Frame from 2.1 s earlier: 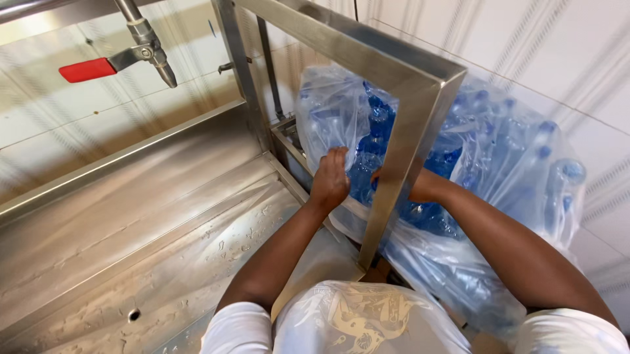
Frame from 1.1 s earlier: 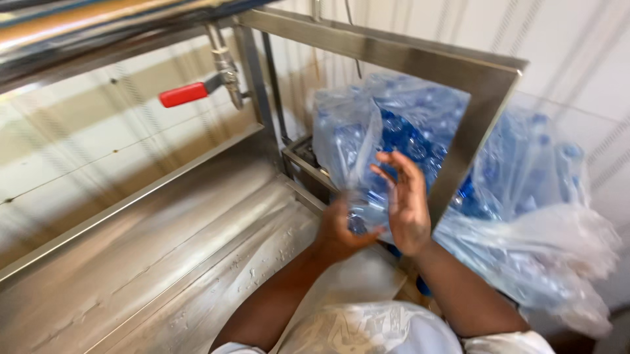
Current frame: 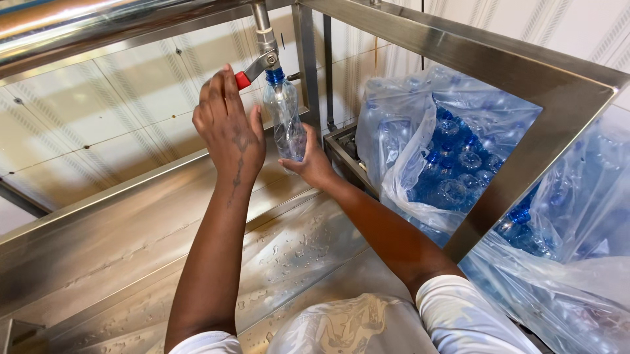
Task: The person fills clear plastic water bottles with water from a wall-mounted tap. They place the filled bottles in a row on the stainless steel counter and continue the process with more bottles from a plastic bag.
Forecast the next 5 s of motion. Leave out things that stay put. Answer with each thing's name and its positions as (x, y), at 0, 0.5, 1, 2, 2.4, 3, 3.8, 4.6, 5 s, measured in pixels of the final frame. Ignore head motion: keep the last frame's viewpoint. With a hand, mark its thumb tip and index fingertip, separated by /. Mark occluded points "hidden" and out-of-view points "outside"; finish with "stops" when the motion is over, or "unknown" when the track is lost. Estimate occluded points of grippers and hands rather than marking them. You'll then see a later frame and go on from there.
clear plastic bottle with blue neck: (285, 118) (287, 119) (288, 119) (292, 118) (285, 97) (291, 119) (309, 127) (321, 129) (322, 143)
clear plastic bottle with blue neck: hidden hidden hidden (430, 163) (269, 139) (249, 156) (265, 125) (278, 120) (286, 116)
left hand: (257, 110)/(227, 72) (318, 128)/(282, 117) (308, 128)/(284, 124) (309, 131)/(281, 117) (284, 176)/(288, 130) (269, 164)/(258, 149) (279, 152)/(253, 127) (289, 146)/(264, 125) (314, 131)/(290, 114)
right hand: (272, 162)/(298, 121) (310, 182)/(312, 149) (384, 196)/(379, 167) (390, 168)/(456, 148) (256, 142)/(270, 105) (265, 130)/(293, 98) (293, 143)/(304, 115) (302, 136)/(322, 114) (303, 140)/(316, 131)

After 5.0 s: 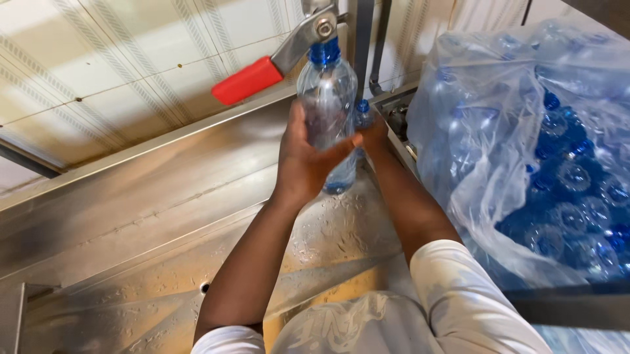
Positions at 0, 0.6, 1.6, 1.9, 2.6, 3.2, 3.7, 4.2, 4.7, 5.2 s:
clear plastic bottle with blue neck: (328, 113) (324, 112) (333, 98) (330, 102) (328, 100) (325, 105) (325, 120) (312, 113) (311, 132) hidden
clear plastic bottle with blue neck: hidden hidden hidden hidden outside (358, 343) outside (343, 175) (339, 109) (325, 110)
left hand: (368, 143)/(333, 106) (360, 145)/(320, 112) (360, 129)/(327, 102) (364, 133)/(329, 109) (363, 131)/(316, 95) (355, 126)/(322, 103) (345, 142)/(318, 120) (337, 140)/(303, 109) (337, 137)/(301, 115) (332, 110)/(323, 112)
right hand: (342, 119)/(360, 106) (341, 157)/(357, 132) (498, 201)/(503, 182) (507, 188)/(527, 169) (377, 316)/(377, 308) (382, 353)/(398, 335) outside/(348, 349) (312, 224)/(337, 193) (312, 159)/(336, 124) (299, 175)/(350, 121)

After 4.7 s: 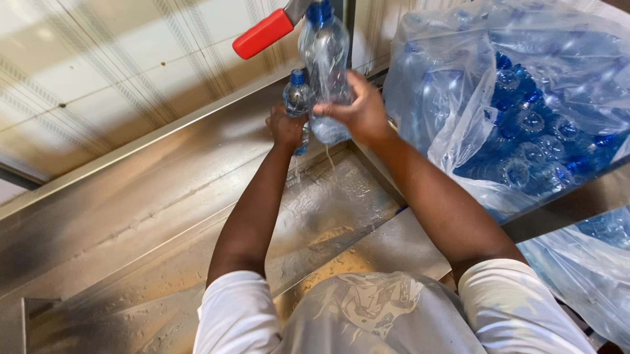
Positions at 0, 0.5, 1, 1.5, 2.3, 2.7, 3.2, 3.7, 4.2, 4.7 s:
red tap lever handle: (264, 33) (264, 33) (264, 33) (264, 33) (260, 27) (258, 24) (262, 25) (258, 26) (247, 3) hidden
clear plastic bottle with blue neck: (297, 108) hidden hidden hidden hidden hidden hidden hidden hidden (329, 116)
clear plastic bottle with blue neck: (326, 74) (312, 78) (309, 80) (323, 75) (321, 72) (323, 73) (322, 72) (318, 71) (328, 103) (379, 225)
left hand: (323, 110)/(286, 94) (314, 88)/(305, 93) (303, 84)/(298, 83) (325, 81)/(347, 59) (237, 29)/(256, 38) (237, 18)/(261, 24) (238, 22)/(262, 34) (237, 23)/(259, 39) (235, 9)/(229, 11) (432, 181)/(397, 157)
right hand: (306, 122)/(324, 89) (295, 140)/(335, 88) (309, 133)/(334, 87) (307, 129)/(338, 101) (308, 138)/(339, 97) (308, 137)/(344, 91) (309, 138)/(342, 96) (304, 134)/(333, 96) (314, 154)/(339, 110) (360, 241)/(374, 209)

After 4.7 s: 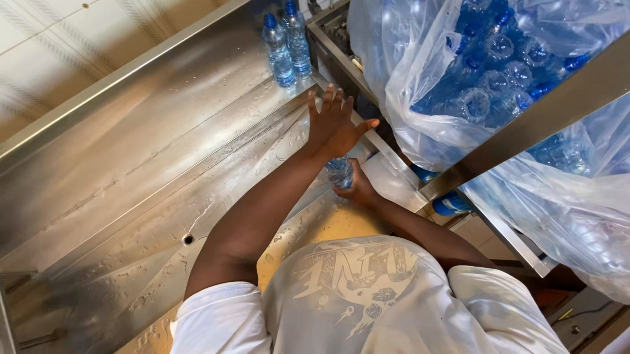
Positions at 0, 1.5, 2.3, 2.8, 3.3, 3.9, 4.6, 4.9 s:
clear plastic bottle with blue neck: (340, 171) (347, 173) (347, 177) (299, 98) (258, 35) (262, 34) (257, 52) (256, 59)
left hand: (385, 119)/(354, 98) (384, 118)/(372, 102) (388, 126)/(368, 123) outside outside outside (282, 52)/(254, 50) (276, 59)/(242, 52)
right hand: (324, 188)/(337, 155) (323, 192)/(354, 158) (322, 200)/(349, 159) (288, 144)/(302, 100) (247, 97)/(269, 49) (262, 72)/(273, 38) (371, 80)/(373, 50) (463, 107)/(470, 85)

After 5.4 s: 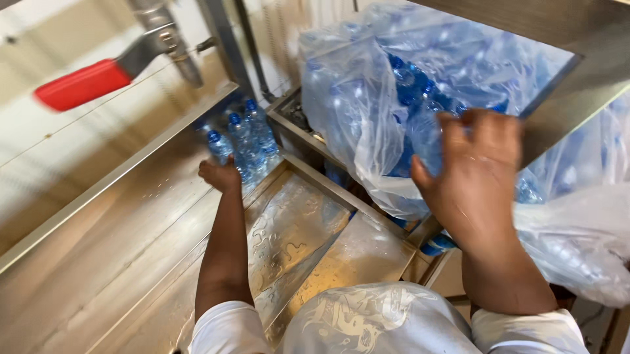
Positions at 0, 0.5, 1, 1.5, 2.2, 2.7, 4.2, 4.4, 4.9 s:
red tap lever handle: (85, 85) (85, 85) (113, 93) (115, 91) (105, 100) stops
clear plastic bottle with blue neck: (224, 154) (234, 172) stops
clear plastic bottle with blue neck: (431, 138) (248, 133) (222, 112) (214, 112) (215, 115) (209, 115) (219, 105) (212, 100) (213, 106)
clear plastic bottle with blue neck: hidden hidden hidden hidden hidden hidden (400, 89) (324, 116) (284, 143)
left hand: (231, 148)/(197, 157) (126, 139)/(35, 80) (172, 138)/(74, 97) (171, 131)/(87, 91) (169, 112)/(27, 107) (262, 108)/(217, 99) (251, 115)/(201, 116) (244, 113)/(189, 109) (252, 121)/(199, 115)
right hand: (416, 160)/(442, 119) (260, 187)/(272, 149) (230, 182)/(246, 138) (221, 190)/(232, 135) (226, 188)/(237, 138) (228, 192)/(236, 138) (381, 110)/(429, 71) (310, 130)/(353, 67) (285, 136)/(296, 102)

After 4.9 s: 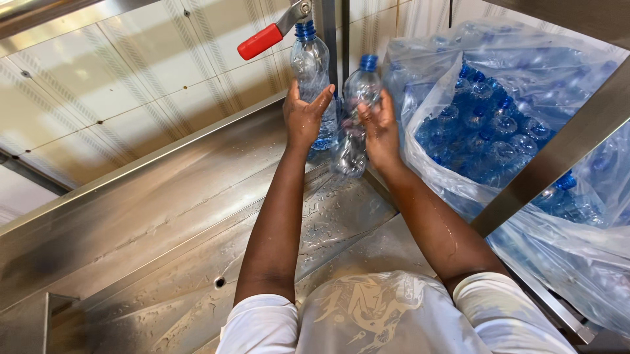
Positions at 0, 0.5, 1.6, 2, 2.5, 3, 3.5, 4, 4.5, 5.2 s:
clear plastic bottle with blue neck: (312, 79) (311, 74) (311, 76) (305, 90) (283, 144) (284, 133) (302, 160) stops
clear plastic bottle with blue neck: (358, 116) (355, 96) (361, 91) (348, 89) (316, 85) (312, 90) (314, 82) (311, 84) (313, 82) (313, 77)
left hand: (339, 91)/(300, 84) (332, 89)/(306, 84) (331, 90)/(310, 90) (327, 108)/(308, 101) (299, 139)/(279, 138) (295, 135)/(260, 133) (347, 93)/(326, 84) (338, 88)/(318, 80) (333, 94)/(317, 79) (331, 90)/(294, 79)
right hand: (361, 108)/(376, 86) (363, 86)/(355, 96) (343, 135)/(372, 91) (341, 125)/(365, 87) (306, 130)/(309, 114) (316, 128)/(313, 115) (309, 130)/(316, 107) (319, 108)/(318, 117) (473, 146)/(482, 136) (460, 127)/(498, 103)

